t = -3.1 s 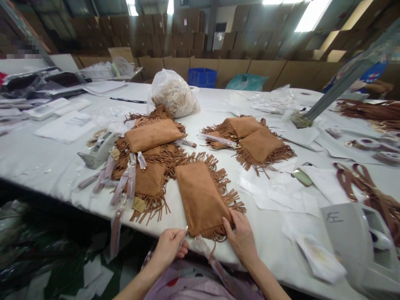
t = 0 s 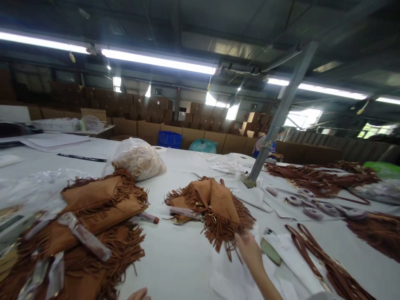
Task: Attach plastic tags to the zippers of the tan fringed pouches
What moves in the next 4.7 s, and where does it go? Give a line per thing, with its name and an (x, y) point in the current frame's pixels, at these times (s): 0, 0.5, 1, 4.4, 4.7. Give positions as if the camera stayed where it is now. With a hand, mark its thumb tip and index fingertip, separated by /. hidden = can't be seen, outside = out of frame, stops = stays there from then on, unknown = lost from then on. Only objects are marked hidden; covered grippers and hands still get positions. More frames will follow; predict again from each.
tan fringed pouch with wrapped strap: (224, 206) (226, 204) (232, 201) outside (150, 292)
right hand: (235, 233)/(238, 229) (218, 219)/(219, 207) (244, 211)/(242, 208) outside outside

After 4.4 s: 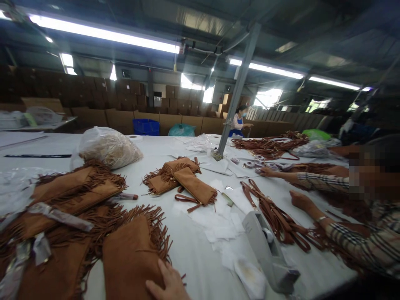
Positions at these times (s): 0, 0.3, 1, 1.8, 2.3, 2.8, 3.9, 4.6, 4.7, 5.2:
tan fringed pouch with wrapped strap: (131, 257) (137, 246) (140, 248) (128, 272) (124, 279) (120, 287) (112, 296) stops
right hand: outside/(150, 278) (170, 264)/(161, 249) outside outside unknown

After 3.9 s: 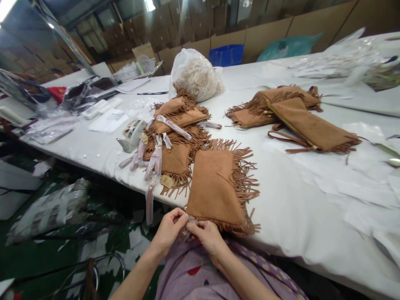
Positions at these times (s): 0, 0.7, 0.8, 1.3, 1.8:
right hand: (186, 223)/(189, 233) (187, 219)/(191, 228) (187, 219)/(190, 228) (189, 213)/(194, 225) (184, 224)/(189, 237)

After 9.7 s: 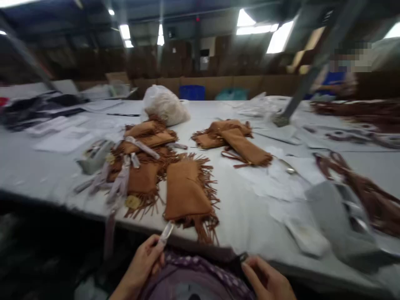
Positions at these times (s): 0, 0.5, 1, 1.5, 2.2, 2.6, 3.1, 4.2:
right hand: (243, 264)/(245, 274) (159, 243)/(163, 252) (157, 239)/(163, 249) (157, 239)/(161, 247) (160, 241)/(167, 250) (170, 242)/(172, 239) (153, 244)/(161, 230) (187, 225)/(182, 212)

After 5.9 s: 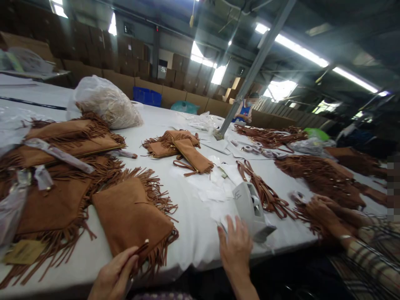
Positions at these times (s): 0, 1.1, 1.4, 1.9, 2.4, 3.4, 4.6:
tan fringed pouch with wrapped strap: (132, 218) (137, 212) (135, 213) (129, 211) (129, 211) (131, 212) (136, 214)
small translucent white wrapper: hidden (221, 195) (215, 196) (166, 217) (159, 217) (147, 233) (122, 292)
left hand: (137, 257)/(141, 249) (148, 236)/(150, 246) (146, 237)/(151, 243) (147, 239)/(150, 247) (147, 240)/(151, 251) (143, 257)/(141, 244) (128, 270)/(130, 273)
right hand: (216, 227)/(220, 218) (221, 195)/(220, 198) (215, 192)/(214, 194) (167, 217)/(169, 217) (160, 218)/(161, 219) (139, 248)/(140, 244) (145, 268)/(137, 259)

